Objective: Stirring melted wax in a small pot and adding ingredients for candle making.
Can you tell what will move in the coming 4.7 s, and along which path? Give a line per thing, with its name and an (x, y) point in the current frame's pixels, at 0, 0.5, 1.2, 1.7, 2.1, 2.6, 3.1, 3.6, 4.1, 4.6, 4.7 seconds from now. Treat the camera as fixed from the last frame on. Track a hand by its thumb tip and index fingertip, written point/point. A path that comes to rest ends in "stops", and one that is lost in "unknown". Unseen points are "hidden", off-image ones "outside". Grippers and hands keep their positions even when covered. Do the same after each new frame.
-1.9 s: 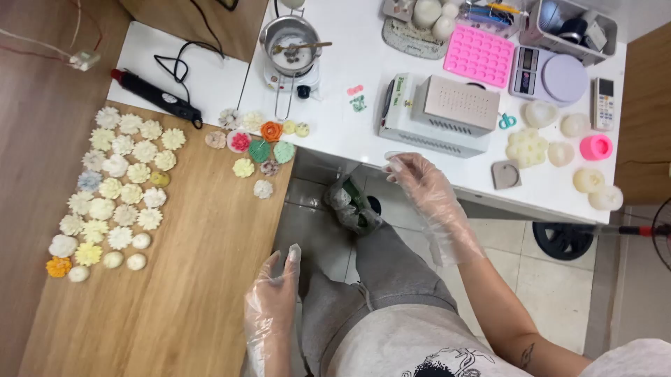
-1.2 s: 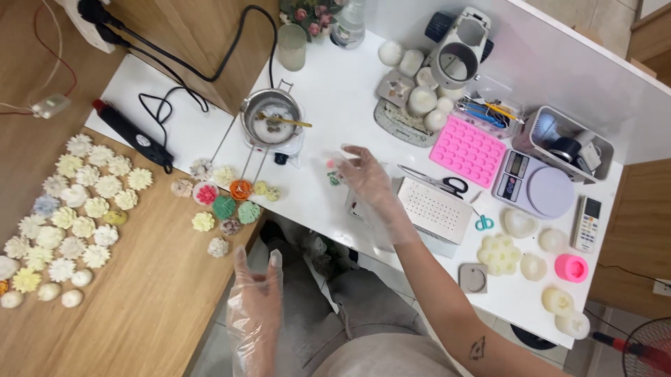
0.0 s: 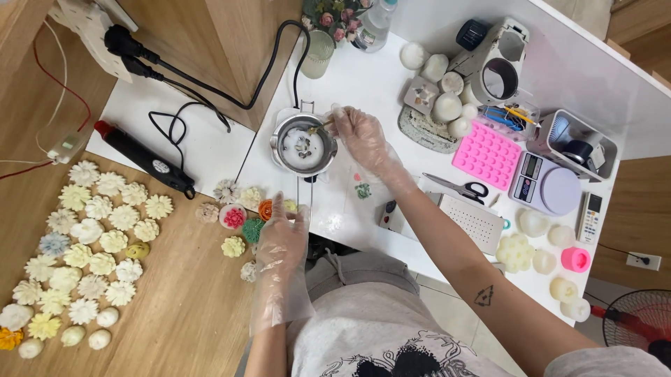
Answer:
small gold spoon: (321, 126) (323, 134) (304, 133) (310, 128) (304, 142) (309, 145) (305, 149) (314, 144) (304, 146) (324, 138) (328, 140)
left hand: (302, 210)/(275, 192) (310, 200)/(319, 201) (307, 204)/(319, 202) (308, 206)/(319, 204) (308, 203)/(320, 204) (309, 203)/(320, 202) (308, 206)/(319, 201) (309, 204)/(320, 201) (309, 204)/(319, 202) (311, 205)/(315, 205) (309, 207)/(314, 205)
right hand: (334, 111)/(328, 123) (333, 114)/(330, 128) (313, 115)/(314, 119) (327, 90)/(324, 110) (314, 112)/(312, 130) (326, 128)/(321, 134) (317, 145)/(312, 143) (328, 129)/(321, 139) (328, 120)/(320, 134) (354, 119)/(343, 132) (358, 122)/(346, 134)

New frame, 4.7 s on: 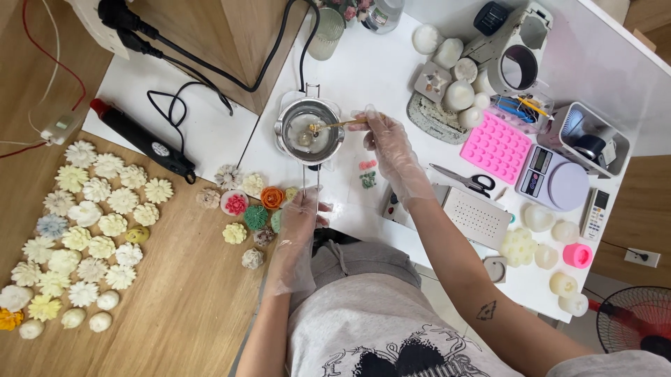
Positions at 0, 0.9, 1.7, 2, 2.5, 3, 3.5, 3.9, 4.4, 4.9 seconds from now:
small gold spoon: (338, 125) (348, 131) (348, 132) (355, 132) (356, 130) (345, 134) (349, 140) (349, 142) (351, 146) (353, 150)
small steel melting pot with wire handle: (310, 132) (318, 126) (325, 133) stops
left hand: (313, 193)/(318, 192) (308, 181)/(298, 178) (319, 114)/(304, 124) (324, 125)/(313, 129) (322, 128)/(315, 127) (322, 115)/(318, 113) (321, 119)/(316, 115) (322, 122)/(319, 113) (418, 106)/(414, 97) (501, 150)/(498, 143)
right hand: (368, 108)/(355, 119) (376, 122)/(360, 128) (377, 125)/(358, 130) (378, 124)/(359, 132) (379, 123)/(360, 132) (369, 130)/(353, 136) (363, 156)/(355, 142) (353, 144)/(373, 130) (489, 210)/(521, 186) (570, 248)/(600, 239)

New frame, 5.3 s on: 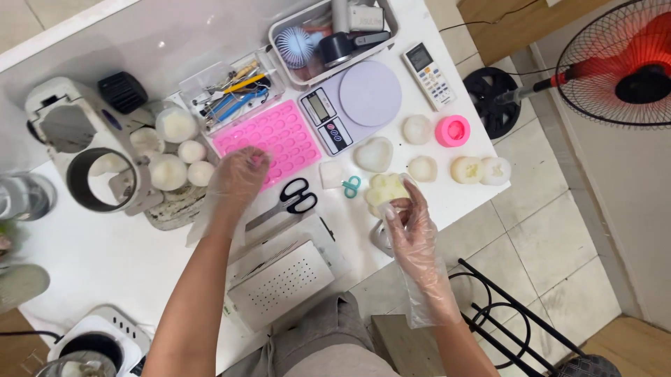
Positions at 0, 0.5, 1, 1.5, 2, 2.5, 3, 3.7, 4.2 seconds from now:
small gold spoon: (92, 364) (92, 364) (92, 364) (92, 364) (92, 364) outside outside (88, 351) outside
left hand: (270, 159)/(266, 155) (281, 169)/(268, 136) (267, 193)/(265, 165) (161, 368)/(169, 307) outside outside outside/(153, 366) outside/(150, 373) outside/(151, 373)
right hand: (387, 212)/(407, 180) (381, 203)/(398, 171) (374, 208)/(390, 175) (284, 258)/(283, 217) (164, 367)/(139, 344) (99, 360)/(103, 347) (43, 375)/(65, 360) (89, 326)/(102, 324) outside/(56, 373)

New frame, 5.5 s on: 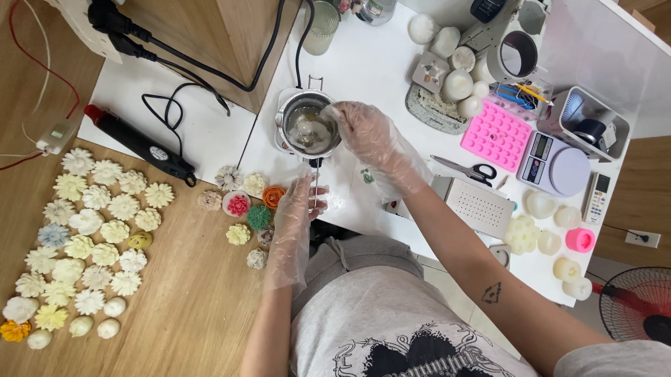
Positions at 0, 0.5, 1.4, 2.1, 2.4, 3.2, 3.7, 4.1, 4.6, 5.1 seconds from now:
small gold spoon: (320, 117) (322, 112) (319, 118) (319, 113) (320, 115) (326, 114) (335, 113) (337, 111) (324, 120) (309, 123)
right hand: (330, 112)/(328, 112) (334, 101)/(331, 109) (323, 112)/(329, 116) (327, 103)/(331, 107) (328, 101)/(331, 110) (332, 112)/(338, 113) (360, 88)/(351, 104) (356, 94)/(348, 103) (329, 112)/(331, 113) (319, 121)/(320, 111)

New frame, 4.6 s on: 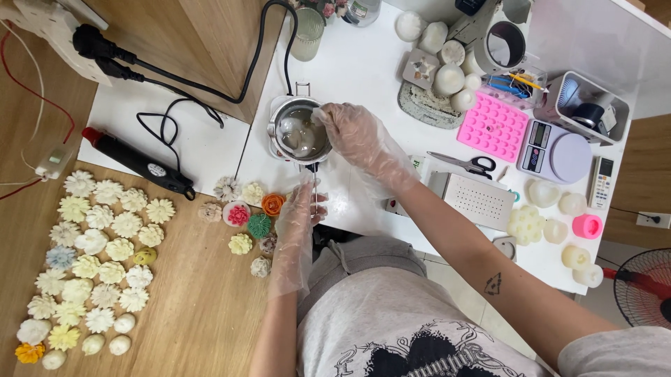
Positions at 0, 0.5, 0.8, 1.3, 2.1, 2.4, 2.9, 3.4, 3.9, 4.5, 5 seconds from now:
small gold spoon: (313, 124) (301, 126) (305, 126) (310, 123) (309, 112) (309, 110) (310, 126) (311, 120) (305, 117) (298, 114) (299, 116)
right hand: (319, 114)/(321, 116) (311, 124)/(312, 114) (315, 119)/(313, 114) (315, 105)/(320, 112) (320, 87)/(322, 98) (316, 89)/(319, 100) (319, 102)/(315, 111) (317, 109)/(323, 108) (310, 106)/(312, 110) (305, 109)/(309, 107) (303, 105)/(308, 104)

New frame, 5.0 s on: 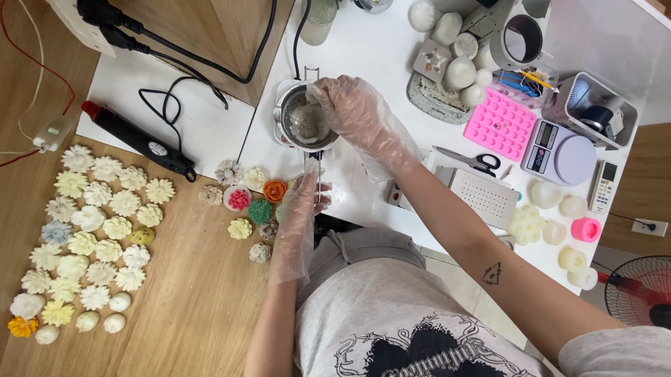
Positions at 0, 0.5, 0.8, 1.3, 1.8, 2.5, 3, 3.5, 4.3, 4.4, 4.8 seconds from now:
small gold spoon: (308, 103) (305, 104) (304, 102) hidden hidden (308, 112) (308, 111) (316, 114) (318, 108) (320, 109) (309, 106)
right hand: (313, 91)/(318, 91) (311, 97)/(316, 94) (309, 98)/(311, 92) (304, 102)/(306, 96) (302, 109)/(306, 103) (314, 99)/(319, 90) (308, 100)/(315, 93) (312, 100)/(322, 97) (315, 88)/(319, 95) (317, 96)/(328, 98) (317, 86)/(317, 99)

